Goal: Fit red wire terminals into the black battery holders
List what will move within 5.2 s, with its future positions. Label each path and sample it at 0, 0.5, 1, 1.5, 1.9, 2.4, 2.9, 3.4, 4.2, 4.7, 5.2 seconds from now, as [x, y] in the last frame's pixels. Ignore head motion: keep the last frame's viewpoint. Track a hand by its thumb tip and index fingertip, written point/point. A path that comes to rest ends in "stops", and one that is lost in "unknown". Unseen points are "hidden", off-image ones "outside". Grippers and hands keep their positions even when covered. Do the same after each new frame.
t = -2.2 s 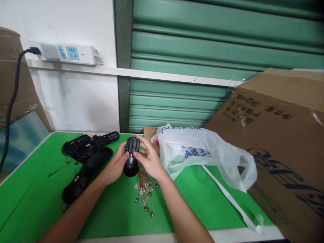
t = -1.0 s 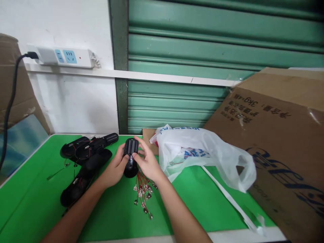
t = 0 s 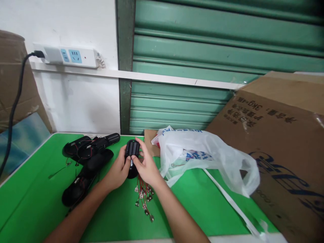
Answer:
black battery holder: [132, 158] [132, 158] [132, 159] [131, 157] [127, 150] [123, 149] [127, 151] [132, 158] [126, 156] [130, 158] [128, 157]
left hand: [131, 155]/[131, 145] [132, 155]/[132, 144] [130, 154]/[134, 144] [131, 153]/[132, 143] [127, 147]/[124, 140] [120, 145]/[119, 140] [127, 147]/[123, 140] [134, 151]/[132, 146] [125, 149]/[126, 146] [130, 151]/[132, 149] [129, 150]/[129, 148]
right hand: [132, 156]/[135, 138] [131, 156]/[134, 139] [135, 153]/[137, 138] [135, 151]/[137, 141] [137, 149]/[138, 144] [142, 153]/[143, 149] [143, 149]/[144, 151] [143, 153]/[142, 147] [141, 148]/[139, 152] outside unknown

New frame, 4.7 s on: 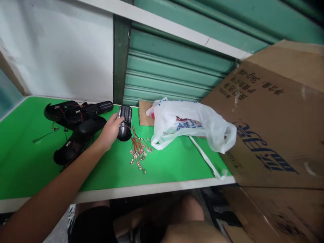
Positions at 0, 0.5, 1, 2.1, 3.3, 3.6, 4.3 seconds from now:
black battery holder: [125, 124] [122, 122] [119, 122] [117, 124] [118, 123] [120, 125] [126, 126]
red wire with metal terminal: hidden hidden hidden [138, 137] [138, 122] [140, 118] [128, 121]
left hand: [125, 116]/[126, 116] [124, 115]/[123, 114] [114, 116]/[119, 111] [113, 114]/[115, 112] [117, 113]/[119, 113] [119, 114]/[121, 114] [127, 120]/[129, 117]

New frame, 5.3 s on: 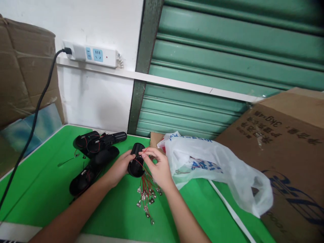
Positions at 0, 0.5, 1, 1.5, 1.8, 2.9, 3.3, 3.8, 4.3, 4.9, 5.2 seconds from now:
right hand: [143, 153]/[141, 153] [143, 155]/[140, 155] [145, 157]/[142, 161] [144, 160]/[142, 162] [144, 160]/[142, 163] [144, 160]/[142, 162] [143, 159]/[141, 163] [141, 158]/[138, 162] stops

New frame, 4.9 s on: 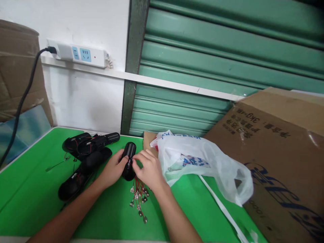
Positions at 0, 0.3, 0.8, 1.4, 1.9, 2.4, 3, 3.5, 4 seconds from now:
left hand: [130, 156]/[131, 157] [129, 155]/[130, 156] [125, 155]/[127, 156] [125, 154]/[127, 154] [128, 155]/[129, 159] [126, 154]/[128, 156] [129, 155]/[131, 153] [129, 154]/[132, 148] [128, 155]/[132, 150]

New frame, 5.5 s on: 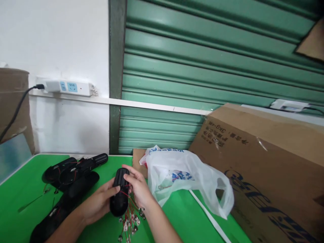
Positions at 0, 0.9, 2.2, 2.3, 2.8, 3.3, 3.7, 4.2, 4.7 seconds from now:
black battery holder: [120, 192] [113, 185] [116, 187] [116, 187] [116, 187] [115, 191] stops
left hand: [122, 187]/[128, 175] [113, 183]/[115, 170] [115, 175]/[118, 173] [115, 175]/[119, 174] [115, 174]/[118, 174] [116, 175]/[121, 180] [114, 175]/[121, 180] stops
right hand: [121, 175]/[121, 166] [124, 185]/[118, 179] [120, 183]/[117, 187] stops

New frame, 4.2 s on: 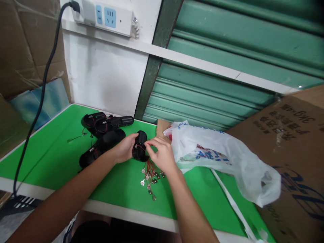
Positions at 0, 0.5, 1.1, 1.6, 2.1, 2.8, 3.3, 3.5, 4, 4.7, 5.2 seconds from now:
left hand: [140, 134]/[147, 140] [141, 134]/[148, 139] [142, 135]/[144, 137] [142, 136]/[144, 138] [141, 135]/[142, 135] [143, 141]/[143, 128] [149, 139]/[146, 125] stops
right hand: [146, 144]/[144, 146] [146, 144]/[143, 147] [147, 146]/[143, 146] [148, 146]/[145, 149] [146, 145]/[143, 148] [147, 142]/[143, 142] [151, 140]/[149, 126] [151, 140]/[150, 125] [149, 140]/[148, 126] stops

